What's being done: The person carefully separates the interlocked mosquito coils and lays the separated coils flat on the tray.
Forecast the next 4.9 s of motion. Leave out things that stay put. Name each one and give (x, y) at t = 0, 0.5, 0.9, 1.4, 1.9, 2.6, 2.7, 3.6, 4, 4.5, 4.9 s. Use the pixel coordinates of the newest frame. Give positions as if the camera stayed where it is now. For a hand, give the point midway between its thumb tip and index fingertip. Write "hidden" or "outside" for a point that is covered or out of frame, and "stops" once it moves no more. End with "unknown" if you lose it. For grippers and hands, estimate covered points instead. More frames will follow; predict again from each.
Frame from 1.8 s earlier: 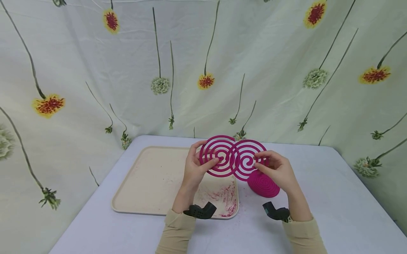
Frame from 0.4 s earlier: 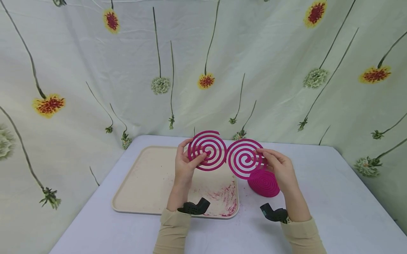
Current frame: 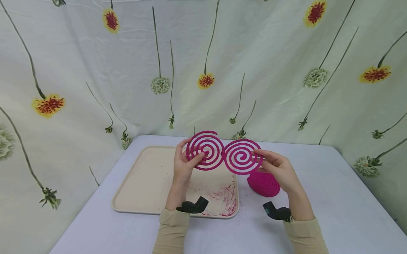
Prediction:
magenta spiral mosquito coil: (205, 150) (203, 151) (200, 151) (189, 153) (186, 160) stops
magenta spiral mosquito coil: (243, 157) (242, 162) (233, 162) (228, 156) (221, 156) (221, 160) stops
left hand: (189, 145) (185, 145) (181, 146) (174, 148) (172, 153) (168, 157) (168, 156) (176, 146) (211, 153) (236, 171) (243, 177)
right hand: (249, 156) (245, 161) (241, 161) (234, 157) (227, 157) (223, 159) (223, 159) (238, 156) (261, 155) (270, 161) (269, 164)

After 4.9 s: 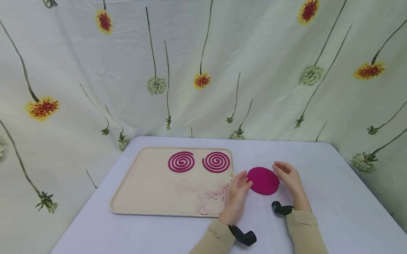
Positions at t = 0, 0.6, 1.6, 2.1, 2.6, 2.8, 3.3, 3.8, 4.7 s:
magenta spiral mosquito coil: (263, 181) (265, 181) (260, 168) (237, 160) (230, 161) (230, 160) (229, 157) (232, 159) (233, 162)
magenta spiral mosquito coil: (263, 181) (265, 181) (260, 168) (237, 160) (230, 161) (230, 160) (230, 157) (233, 159) (234, 162)
left hand: (241, 176) (245, 180) (237, 169) (211, 156) (207, 155) (216, 157) (220, 154) (222, 160) (225, 161)
right hand: (266, 163) (267, 169) (268, 159) (248, 154) (236, 159) (231, 157) (224, 157) (226, 157) (229, 158)

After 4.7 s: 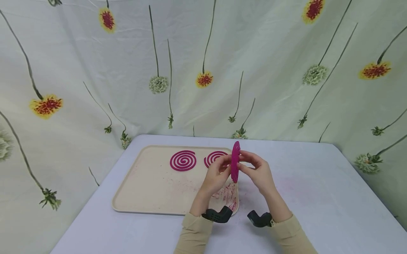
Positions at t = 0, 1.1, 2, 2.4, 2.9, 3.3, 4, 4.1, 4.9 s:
magenta spiral mosquito coil: (235, 162) (235, 167) (234, 167) (234, 167) (236, 164) (231, 163) (227, 169) (227, 171) (225, 153)
magenta spiral mosquito coil: (236, 162) (236, 167) (239, 167) (239, 167) (247, 162) (249, 160) (250, 168) (250, 171) (247, 154)
left hand: (227, 161) (225, 162) (226, 162) (225, 161) (218, 157) (211, 156) (217, 168) (217, 169) (213, 152)
right hand: (231, 157) (229, 162) (232, 159) (233, 158) (240, 154) (246, 153) (246, 162) (245, 167) (243, 153)

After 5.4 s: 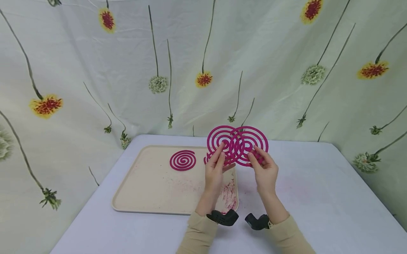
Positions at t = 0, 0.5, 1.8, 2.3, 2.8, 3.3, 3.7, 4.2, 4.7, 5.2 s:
magenta spiral mosquito coil: (225, 145) (225, 161) (228, 151) (223, 157) (225, 144) (225, 146) (227, 157) (229, 165) (228, 160) (224, 145)
magenta spiral mosquito coil: (250, 147) (250, 161) (246, 151) (250, 157) (252, 147) (254, 147) (252, 154) (256, 168) (255, 163) (254, 149)
left hand: (216, 148) (212, 158) (212, 151) (209, 153) (213, 148) (216, 150) (213, 159) (213, 164) (212, 159) (215, 150)
right hand: (244, 150) (245, 162) (240, 154) (244, 157) (243, 151) (244, 151) (244, 158) (250, 164) (248, 158) (247, 149)

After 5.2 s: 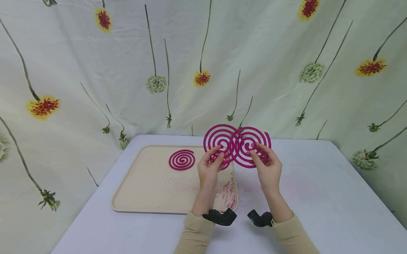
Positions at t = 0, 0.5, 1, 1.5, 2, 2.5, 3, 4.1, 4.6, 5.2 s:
magenta spiral mosquito coil: (223, 145) (223, 147) (224, 157) (227, 169) (224, 161) (221, 149) (222, 142) (222, 153) (219, 138) (216, 137)
magenta spiral mosquito coil: (252, 147) (253, 150) (255, 165) (256, 169) (252, 163) (250, 147) (251, 138) (254, 156) (249, 141) (249, 143)
left hand: (214, 149) (213, 150) (208, 154) (212, 164) (208, 154) (204, 147) (205, 147) (207, 154) (204, 145) (209, 148)
right hand: (246, 148) (249, 147) (249, 158) (250, 160) (248, 154) (250, 143) (248, 143) (253, 151) (250, 145) (246, 147)

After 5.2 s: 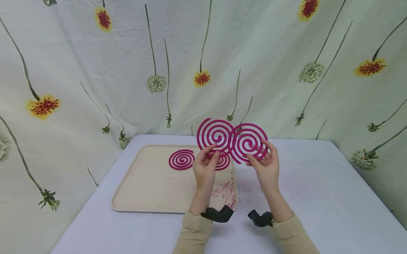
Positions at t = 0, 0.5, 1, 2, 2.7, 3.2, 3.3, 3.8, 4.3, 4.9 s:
magenta spiral mosquito coil: (216, 137) (214, 145) (218, 160) (221, 144) (217, 147) (222, 167) (221, 169) (223, 157) (219, 151) (213, 151)
magenta spiral mosquito coil: (249, 143) (247, 148) (252, 162) (255, 145) (253, 147) (254, 160) (254, 162) (258, 145) (261, 142) (252, 146)
left hand: (209, 147) (200, 147) (205, 157) (208, 145) (203, 146) (208, 158) (208, 159) (204, 148) (200, 145) (194, 144)
right hand: (246, 147) (249, 147) (251, 155) (255, 145) (256, 145) (251, 155) (251, 155) (257, 143) (263, 140) (257, 144)

